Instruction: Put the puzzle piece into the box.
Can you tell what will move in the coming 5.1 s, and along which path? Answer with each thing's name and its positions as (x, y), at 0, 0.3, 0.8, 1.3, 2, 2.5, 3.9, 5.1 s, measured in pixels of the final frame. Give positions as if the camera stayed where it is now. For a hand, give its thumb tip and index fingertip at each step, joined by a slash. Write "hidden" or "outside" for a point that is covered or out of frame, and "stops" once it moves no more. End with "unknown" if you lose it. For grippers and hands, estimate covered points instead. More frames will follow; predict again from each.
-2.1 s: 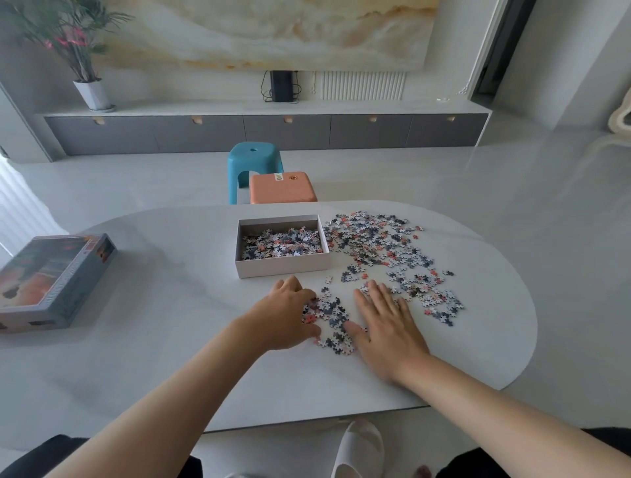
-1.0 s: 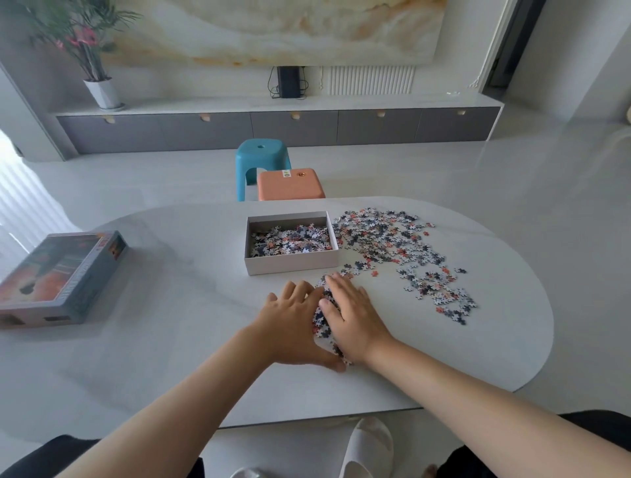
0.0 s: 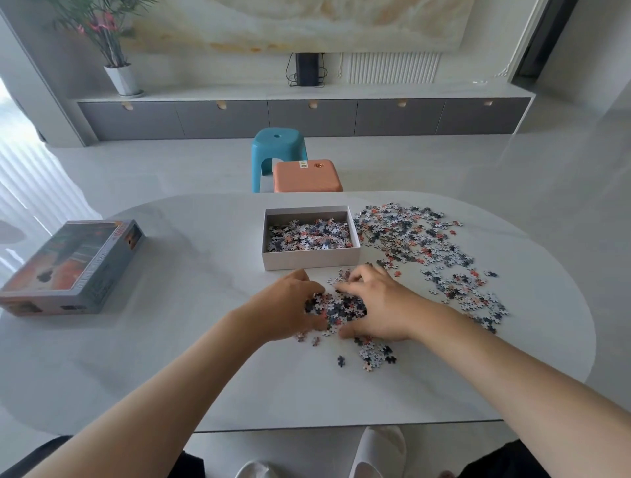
handful of puzzle pieces: (335, 307) (330, 302) (323, 260) (316, 234) hidden hidden hidden hidden
handful of puzzle pieces: hidden hidden (332, 310) (332, 310) (337, 307) (350, 311) (320, 301) (316, 300)
left hand: (328, 324)/(328, 290) (321, 308)/(323, 299) (312, 264)/(314, 259) (302, 241)/(307, 233) (328, 316)/(334, 286) (354, 355)/(337, 287) (312, 285)/(317, 282) (311, 317)/(313, 296)
right hand: (333, 333)/(333, 281) (338, 305)/(328, 296) (333, 264)/(326, 261) (332, 230)/(323, 218) (356, 287)/(334, 287) (358, 352)/(350, 275) (337, 297)/(332, 291) (320, 312)/(315, 289)

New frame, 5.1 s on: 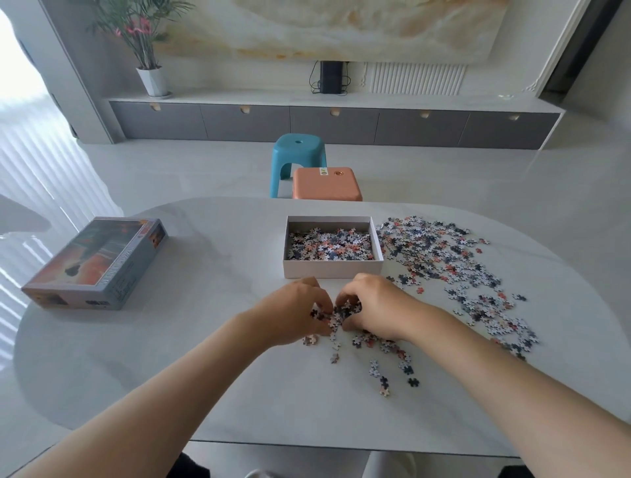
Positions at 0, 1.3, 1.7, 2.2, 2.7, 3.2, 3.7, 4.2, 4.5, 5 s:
handful of puzzle pieces: (336, 313) (334, 248) hidden hidden hidden hidden hidden hidden hidden hidden
handful of puzzle pieces: hidden (354, 329) (354, 329) (353, 327) (359, 329) (369, 330) (330, 325) (325, 318) (330, 316) (332, 306)
left hand: (330, 331)/(333, 309) (317, 247)/(331, 239) (324, 345)/(331, 296) (322, 378)/(337, 315) (381, 367)/(361, 295) (385, 354)/(375, 291) (330, 345)/(331, 294) (316, 331)/(318, 298) (329, 333)/(334, 298) (321, 307)/(329, 302)
right hand: (340, 326)/(336, 301) (343, 252)/(332, 236) (342, 324)/(330, 281) (368, 361)/(365, 305) (370, 343)/(366, 313) (385, 345)/(393, 338) (328, 344)/(342, 292) (319, 340)/(326, 282) (323, 337)/(330, 289) (340, 311)/(337, 308)

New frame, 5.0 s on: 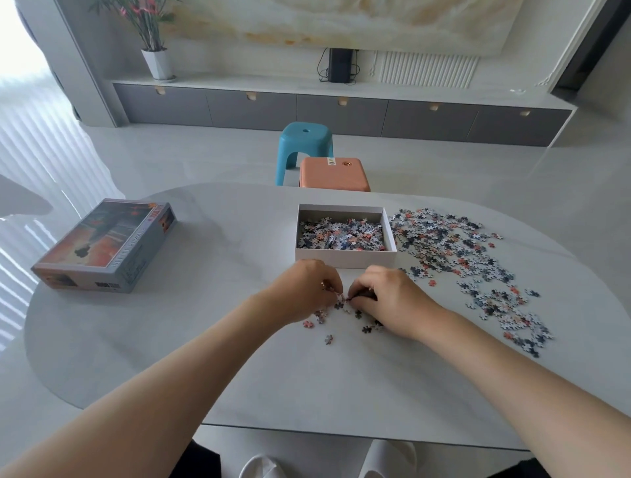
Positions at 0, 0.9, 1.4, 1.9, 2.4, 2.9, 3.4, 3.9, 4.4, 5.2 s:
handful of puzzle pieces: (343, 296) (363, 234) hidden hidden hidden hidden hidden hidden hidden hidden
handful of puzzle pieces: (506, 311) (496, 298) (491, 291) (470, 300) (469, 304) (462, 307) (392, 315) (360, 315) (338, 311) (338, 302)
left hand: (333, 296)/(340, 291) (354, 240)/(354, 227) (466, 282)/(460, 248) (440, 284)/(442, 273) (454, 290)/(447, 268) (449, 303)/(439, 270) (392, 318)/(386, 284) (366, 335)/(354, 270) (343, 338)/(349, 268) (335, 320)/(339, 273)
right hand: (352, 300)/(349, 297) (388, 235)/(373, 226) (480, 289)/(486, 264) (457, 281)/(444, 281) (457, 272)/(450, 250) (458, 301)/(465, 277) (391, 300)/(389, 274) (371, 288)/(371, 269) (341, 300)/(351, 268) (345, 312)/(348, 269)

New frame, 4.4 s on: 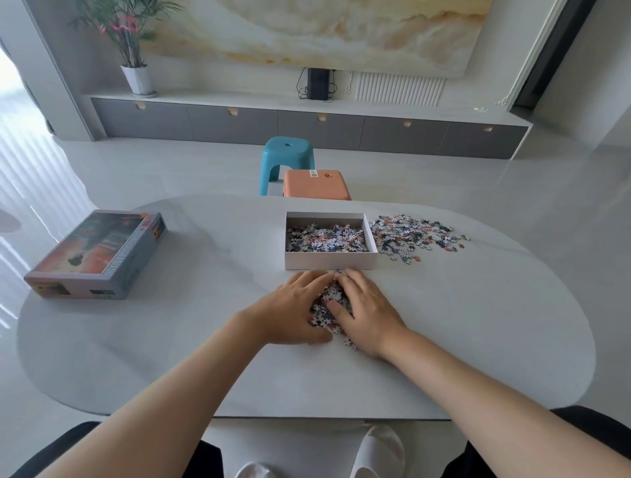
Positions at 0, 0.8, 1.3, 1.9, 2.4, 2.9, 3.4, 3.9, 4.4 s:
handful of puzzle pieces: (328, 306) (327, 300) (329, 281) (327, 238) hidden hidden hidden hidden hidden
handful of puzzle pieces: hidden hidden hidden (334, 298) (334, 298) (338, 297) (327, 296) (325, 266) (327, 239)
left hand: (333, 332)/(336, 268) (325, 316)/(327, 274) (324, 279)/(325, 276) (320, 233)/(319, 225) (325, 260)/(328, 236) (333, 304)/(334, 278) (319, 300)/(323, 282) (315, 265)/(316, 262) (320, 236)/(321, 234)
right hand: (330, 297)/(338, 269) (334, 309)/(335, 269) (337, 285)/(332, 280) (341, 236)/(333, 229) (335, 256)/(330, 242) (346, 320)/(345, 275) (321, 311)/(325, 277) (336, 273)/(330, 265) (339, 239)/(329, 230)

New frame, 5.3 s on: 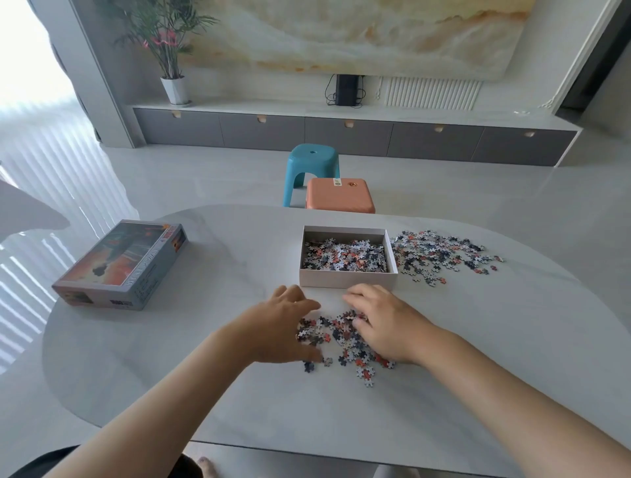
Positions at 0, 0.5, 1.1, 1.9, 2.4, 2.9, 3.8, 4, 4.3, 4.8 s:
handful of puzzle pieces: (337, 333) (343, 335) (343, 326) (348, 275) (352, 256) hidden hidden hidden hidden hidden
handful of puzzle pieces: hidden hidden hidden (344, 322) (344, 322) (346, 321) (344, 321) (342, 321) (349, 296) (350, 254)
left hand: (324, 352)/(324, 302) (315, 345)/(315, 303) (337, 345)/(336, 310) (338, 279)/(339, 279) (338, 257)/(344, 254) (344, 329)/(348, 307) (341, 330)/(343, 316) (340, 327)/(342, 314) (343, 302)/(343, 295) (335, 259)/(343, 243)
right hand: (356, 314)/(343, 294) (376, 364)/(376, 302) (341, 354)/(350, 297) (360, 279)/(355, 275) (368, 248)/(356, 240) (372, 307)/(348, 306) (344, 333)/(341, 307) (344, 333)/(344, 315) (353, 309)/(353, 301) (363, 262)/(357, 244)

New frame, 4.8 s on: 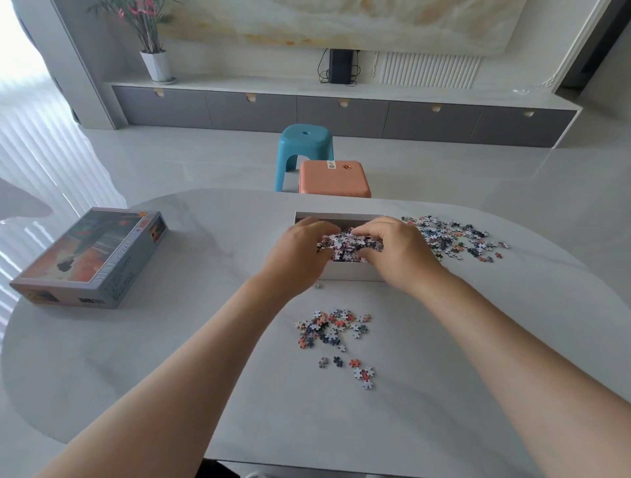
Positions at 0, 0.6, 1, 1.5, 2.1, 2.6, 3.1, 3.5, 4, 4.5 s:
handful of puzzle pieces: (332, 326) (339, 332) (344, 334) (334, 329) (335, 325) (337, 296) (336, 246) hidden hidden hidden
left hand: (329, 249)/(338, 231) (334, 314)/(341, 304) (341, 351)/(344, 310) (332, 341)/(333, 309) (323, 335)/(332, 318) (333, 304)/(333, 297) (326, 249)/(327, 233) (328, 316)/(334, 289) (307, 342)/(316, 315) (331, 348)/(333, 315)
right hand: (360, 252)/(353, 232) (350, 321)/(336, 313) (346, 360)/(346, 313) (354, 335)/(347, 318) (334, 347)/(332, 309) (349, 302)/(338, 301) (353, 254)/(342, 236) (355, 296)/(340, 293) (357, 316)/(341, 312) (327, 354)/(333, 311)

